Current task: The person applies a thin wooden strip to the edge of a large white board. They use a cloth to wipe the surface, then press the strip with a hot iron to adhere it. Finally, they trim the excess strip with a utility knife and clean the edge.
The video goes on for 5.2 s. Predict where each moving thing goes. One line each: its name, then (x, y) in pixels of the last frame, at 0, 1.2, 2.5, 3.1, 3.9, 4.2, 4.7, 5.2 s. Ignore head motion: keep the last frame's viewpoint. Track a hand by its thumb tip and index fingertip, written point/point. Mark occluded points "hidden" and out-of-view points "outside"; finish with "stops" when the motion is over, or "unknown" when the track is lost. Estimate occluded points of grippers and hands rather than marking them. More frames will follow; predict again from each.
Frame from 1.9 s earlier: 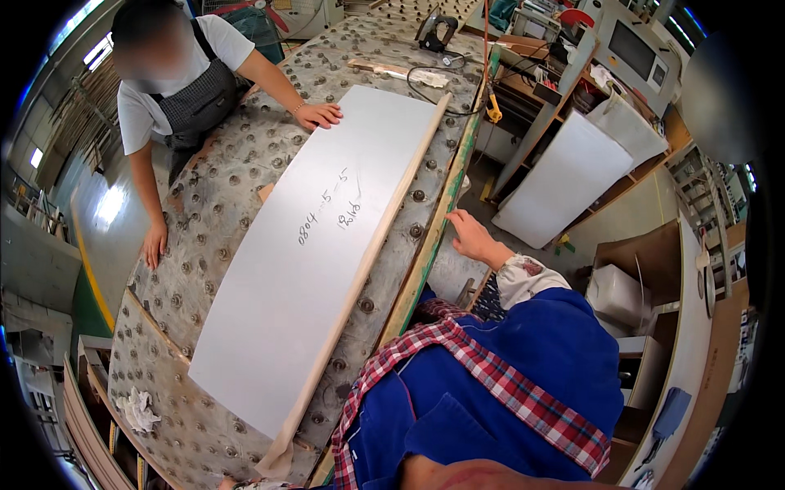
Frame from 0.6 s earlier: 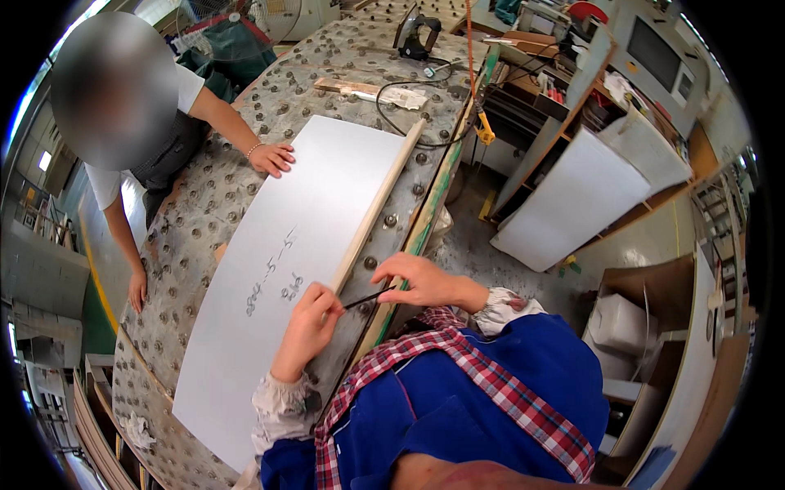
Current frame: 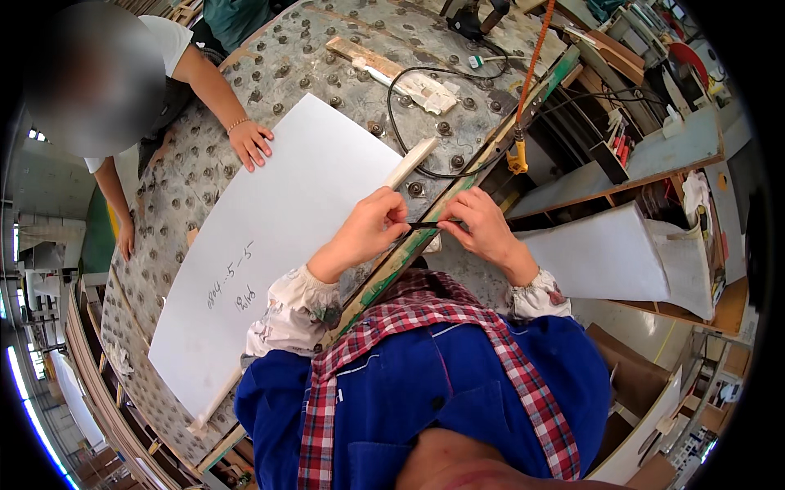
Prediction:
thin black knife blade: (423, 225) (421, 177) (414, 174) (412, 175) (418, 181) (417, 183) (410, 184) (410, 185)
long pale wood veneer strip: (397, 175) (380, 202) (385, 200) (384, 202) (387, 203) (386, 205) stops
left hand: (406, 230)/(401, 221) (416, 154)/(413, 156) (414, 158)/(414, 157) (412, 159)/(412, 157) (413, 157)/(414, 155) (412, 157)/(414, 154) (407, 154)/(407, 151) (406, 151)/(398, 149)
right hand: (446, 226)/(449, 219) (438, 188)/(434, 177) (423, 183)/(420, 178) (427, 185)/(424, 182) (430, 191)/(427, 185) (427, 194)/(423, 187) (421, 197)/(421, 194) (423, 199)/(421, 193)

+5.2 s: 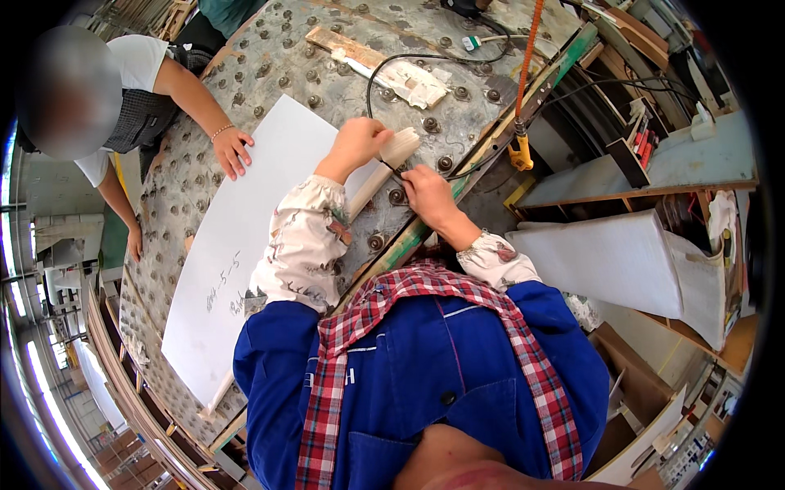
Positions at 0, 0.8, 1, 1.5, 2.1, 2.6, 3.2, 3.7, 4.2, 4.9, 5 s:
thin black knife blade: (392, 170) (401, 167) (401, 169) (399, 165) (397, 165) (398, 161) (397, 167) (396, 165) (395, 162) (402, 149) (402, 147)
long pale wood veneer strip: (361, 200) (280, 302) (280, 299) (283, 291) (289, 284) (292, 284) (293, 277) (294, 274) (293, 273) (288, 292) (289, 291)
left hand: (386, 133)/(379, 131) (379, 184)/(366, 177) (375, 179)/(362, 176) (372, 185)/(369, 183) (367, 185)/(367, 185) (366, 184)/(367, 184) (378, 197)/(377, 202) (368, 183)/(365, 192) (368, 182)/(367, 183) (375, 234)/(359, 215) (371, 241)/(353, 220)
right hand: (408, 185)/(406, 179) (414, 169)/(412, 170) (411, 170)/(409, 171) (411, 166)/(410, 168) (410, 167)/(409, 165) (411, 165)/(412, 164) (409, 164)/(407, 164) (410, 166)/(408, 166) (410, 165)/(409, 164) (419, 149)/(419, 147) (420, 148)/(420, 146)

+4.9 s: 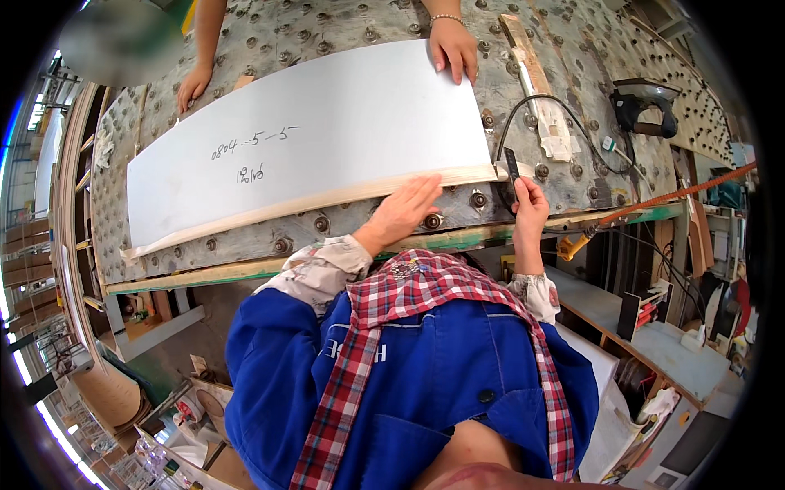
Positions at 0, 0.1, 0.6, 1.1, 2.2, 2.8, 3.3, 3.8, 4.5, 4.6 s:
thin black knife blade: (513, 170) (514, 169) (539, 155) stops
black electric iron: (643, 108) (643, 108) (643, 108) (641, 111) (659, 128) (621, 89) (625, 95) stops
long pale wood veneer strip: (316, 201) (318, 201) (353, 196) (349, 193) (322, 198) (336, 194) (338, 198) (285, 209) (292, 207) (292, 207)
left hand: (435, 213)/(438, 188) (426, 216)/(429, 188) (414, 196)/(423, 186) (431, 192)/(431, 186) (381, 196)/(384, 188) (416, 188)/(412, 171) (446, 179)/(444, 161) (465, 174)/(458, 163) stops
right hand: (519, 180)/(518, 178) (520, 180)/(519, 178) (546, 158)/(547, 162) (634, 117)/(644, 130) (663, 134)/(660, 140) (620, 100)/(617, 103) (593, 135)/(601, 136) (543, 172)/(550, 173) stops

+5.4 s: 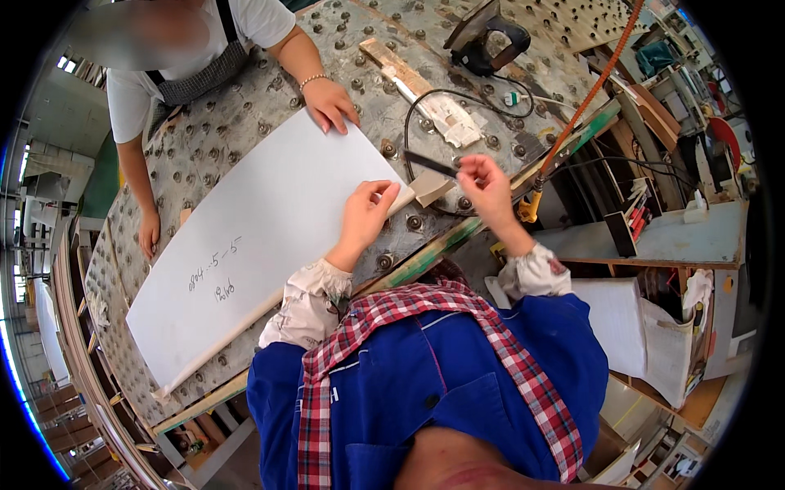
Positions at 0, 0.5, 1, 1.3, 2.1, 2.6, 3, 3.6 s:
thin black knife blade: (434, 165) (397, 214) (427, 193) (422, 192) (422, 193) (422, 192) (412, 202) (371, 233)
long pale wood veneer strip: (267, 304) (276, 296) (269, 300) (269, 299) (270, 292) (273, 291) (278, 290) (273, 301)
left hand: (396, 190)/(393, 192) (405, 208)/(398, 229) (388, 211)/(369, 204) (389, 212)/(377, 211) (388, 205)/(383, 203) (389, 205)/(386, 203) (385, 205)/(384, 201) (315, 287)/(311, 282)
right hand: (459, 178)/(460, 167) (408, 235)/(413, 222) (432, 202)/(431, 200) (432, 196)/(428, 196) (431, 198)/(427, 197) (431, 196)/(427, 193) (421, 202)/(421, 199) (386, 233)/(391, 232)

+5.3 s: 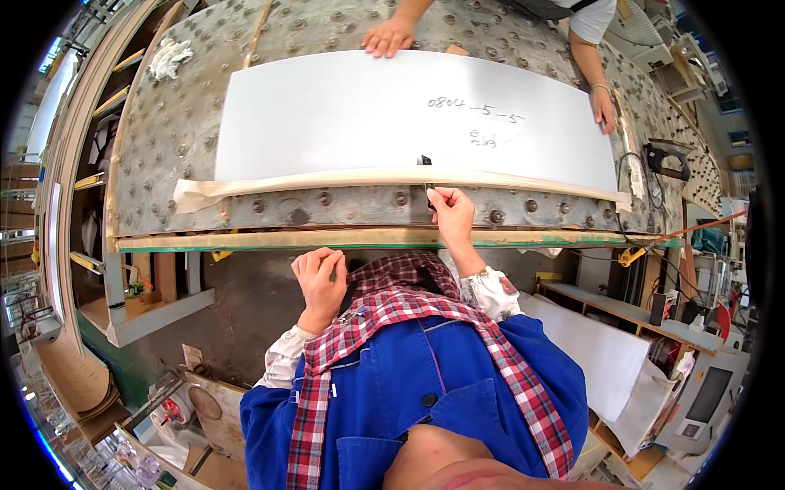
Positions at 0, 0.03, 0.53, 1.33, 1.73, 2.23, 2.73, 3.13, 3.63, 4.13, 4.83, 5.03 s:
thin black knife blade: (429, 186) (421, 187) (346, 189) (232, 200) (233, 202) (221, 205) (222, 203) (223, 201) (234, 200) stops
long pale wood veneer strip: (415, 175) (415, 175) (415, 175) (405, 184) (424, 184) (435, 183) stops
left hand: (344, 259)/(342, 255) (337, 260)/(335, 256) (290, 248)/(287, 243) (197, 185)/(195, 173) (217, 191)/(216, 176) (225, 188)/(226, 179) stops
right hand: (428, 192)/(431, 194) (422, 192)/(425, 194) (349, 199)/(354, 201) (231, 206)/(237, 209) (234, 197)/(240, 198) (224, 223)/(223, 210) (225, 222)/(223, 210) (225, 221)/(223, 209) (237, 219)/(233, 205) stops

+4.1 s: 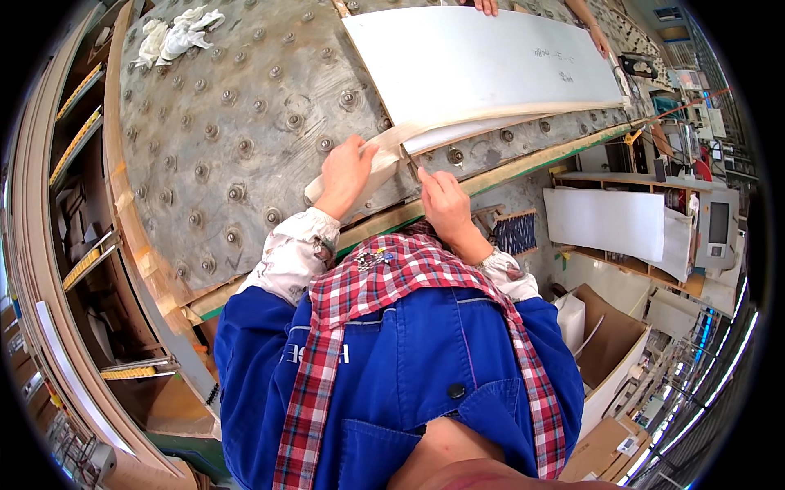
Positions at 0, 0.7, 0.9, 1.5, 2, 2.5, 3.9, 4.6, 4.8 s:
right hand: (427, 187)/(421, 169) (427, 186)/(423, 166) (423, 183)/(418, 168) (423, 184)/(418, 169) (421, 183)/(416, 171) (422, 182)/(418, 169) (419, 175)/(413, 162) stops

